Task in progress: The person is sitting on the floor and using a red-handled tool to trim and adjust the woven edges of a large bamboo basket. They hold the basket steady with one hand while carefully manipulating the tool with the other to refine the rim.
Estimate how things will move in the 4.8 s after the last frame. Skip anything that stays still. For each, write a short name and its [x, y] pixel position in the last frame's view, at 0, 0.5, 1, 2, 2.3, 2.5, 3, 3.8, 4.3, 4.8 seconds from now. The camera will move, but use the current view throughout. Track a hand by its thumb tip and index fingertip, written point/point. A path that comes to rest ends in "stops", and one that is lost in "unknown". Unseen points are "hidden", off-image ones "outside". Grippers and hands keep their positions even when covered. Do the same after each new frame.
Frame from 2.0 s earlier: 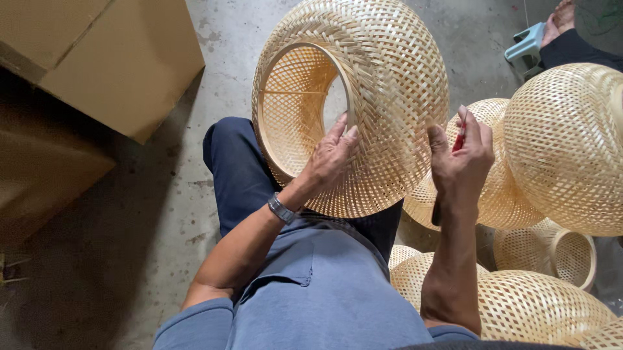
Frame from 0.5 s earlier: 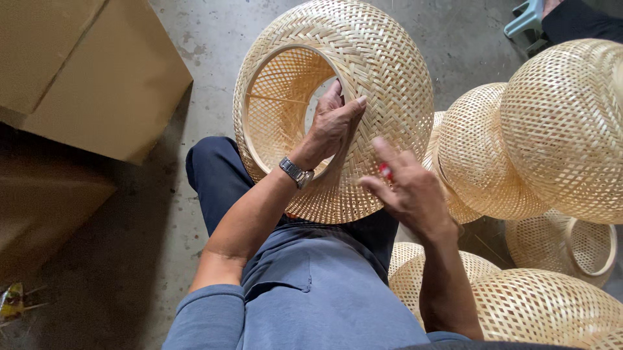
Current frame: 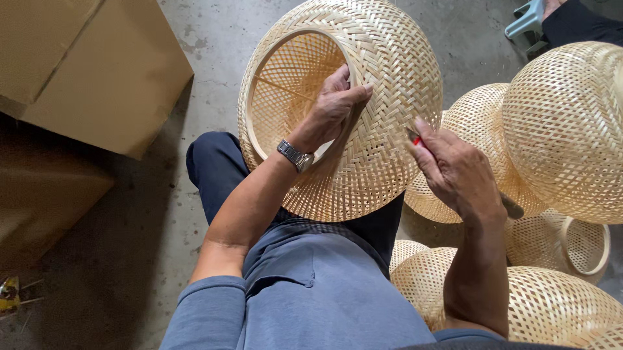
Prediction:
red-handled knife: [424, 147] [416, 151] [416, 155] [413, 161] [412, 161] [414, 161] [410, 159] [430, 154] [405, 163] [400, 163]
left hand: [370, 85]/[374, 69] [377, 96]/[383, 75] [376, 98]/[383, 75] [382, 104]/[388, 82] [383, 106]/[390, 79] [383, 106]/[391, 79] [376, 100]/[383, 79] [374, 115]/[370, 73] [374, 124]/[379, 105] [376, 125]/[378, 108]
right hand: [412, 150]/[418, 118] [395, 162]/[392, 117] [389, 153]/[380, 131] [394, 169]/[384, 128] [390, 170]/[383, 132] [391, 169]/[380, 137] [387, 156]/[379, 136] [418, 140]/[425, 130] [397, 161]/[397, 165] [391, 163]/[398, 166]

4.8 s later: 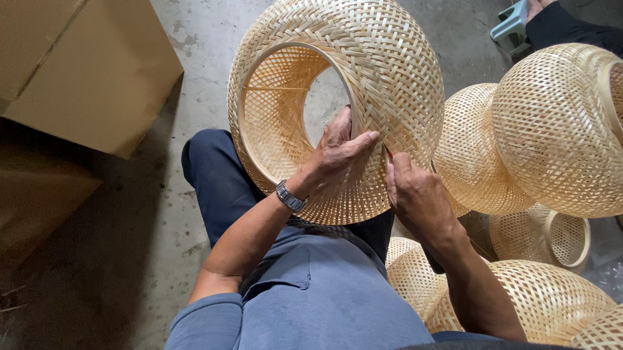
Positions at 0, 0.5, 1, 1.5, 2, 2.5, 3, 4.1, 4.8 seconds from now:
red-handled knife: [397, 170] [397, 173] [402, 167] [404, 166] [398, 168] [394, 168] [401, 166] [400, 164] [414, 163]
left hand: [373, 133]/[375, 116] [377, 135]/[374, 119] [374, 137]/[374, 116] [376, 140]/[372, 119] [378, 141]/[371, 119] [377, 139]/[372, 118] [370, 123]/[370, 115] [375, 125]/[372, 122] [373, 116]/[367, 100]
right hand: [388, 171]/[395, 173] [388, 169]/[399, 165] [397, 168]/[396, 170] [398, 170]/[403, 167] [389, 168]/[395, 165] [386, 169]/[394, 159] [396, 168]/[398, 165] [390, 169]/[397, 166] [405, 160]/[401, 152]

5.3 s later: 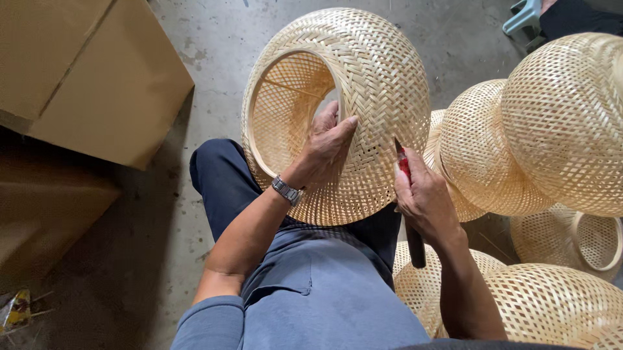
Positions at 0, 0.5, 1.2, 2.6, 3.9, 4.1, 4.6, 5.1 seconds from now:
large woven bamboo basket: [336, 117] [338, 114] [336, 114] [330, 100] [336, 110] stops
red-handled knife: [405, 171] [394, 167] [388, 171] [411, 175] [388, 175] [388, 173] [390, 180] [391, 171]
left hand: [355, 118]/[362, 104] [364, 123]/[365, 111] [366, 131]/[367, 119] [380, 144]/[361, 117] [371, 138]/[369, 122] [371, 140]/[368, 126] [372, 135]/[367, 124] [371, 133]/[367, 131]
right hand: [399, 170]/[401, 152] [388, 168]/[391, 149] [382, 177]/[387, 152] [404, 173]/[408, 155] [378, 180]/[382, 156] [381, 179]/[384, 157] [381, 182]/[384, 160] [382, 174]/[384, 152]

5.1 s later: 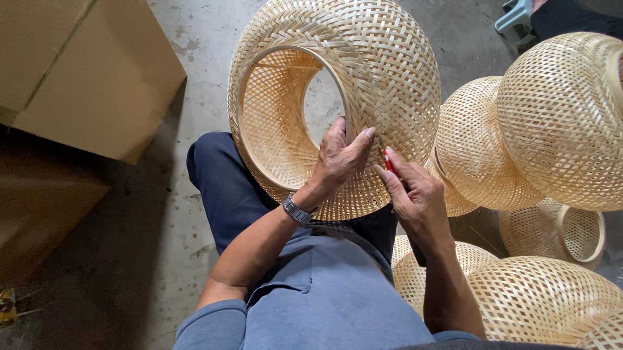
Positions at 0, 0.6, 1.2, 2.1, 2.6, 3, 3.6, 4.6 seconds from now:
red-handled knife: [391, 170] [386, 168] [389, 169] [385, 168] [400, 173] [404, 169] [406, 165] [388, 155]
left hand: [371, 131]/[367, 129] [370, 130]/[364, 132] [371, 134]/[369, 128] [368, 135]/[365, 124] [376, 131]/[367, 119] [361, 118]/[363, 121] [356, 99]/[357, 108] [368, 117]/[368, 113]
right hand: [382, 173]/[384, 151] [377, 174]/[381, 151] [380, 172]/[385, 148] [379, 173]/[383, 150] [390, 176]/[395, 153] [396, 170]/[399, 148] [401, 164]/[401, 143] [377, 159]/[383, 134]

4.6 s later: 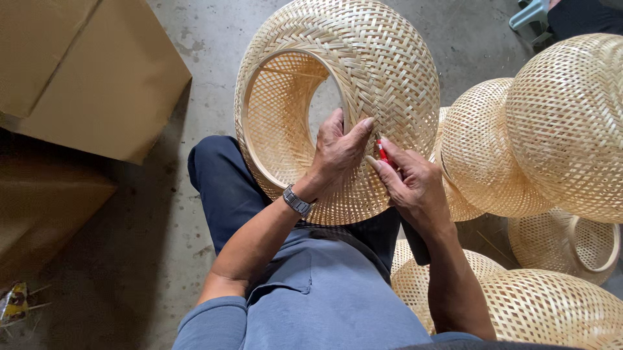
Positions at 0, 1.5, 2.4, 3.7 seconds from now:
large woven bamboo basket: [337, 111] [332, 111] [333, 111] [326, 120]
red-handled knife: [386, 160] [404, 171] [401, 167] [391, 161]
left hand: [367, 121]/[368, 118] [369, 130]/[368, 128] [372, 134]/[369, 125] [347, 94]/[353, 90]
right hand: [376, 164]/[382, 138] [377, 166]/[387, 146] [377, 161]/[387, 145] [391, 154]/[384, 133]

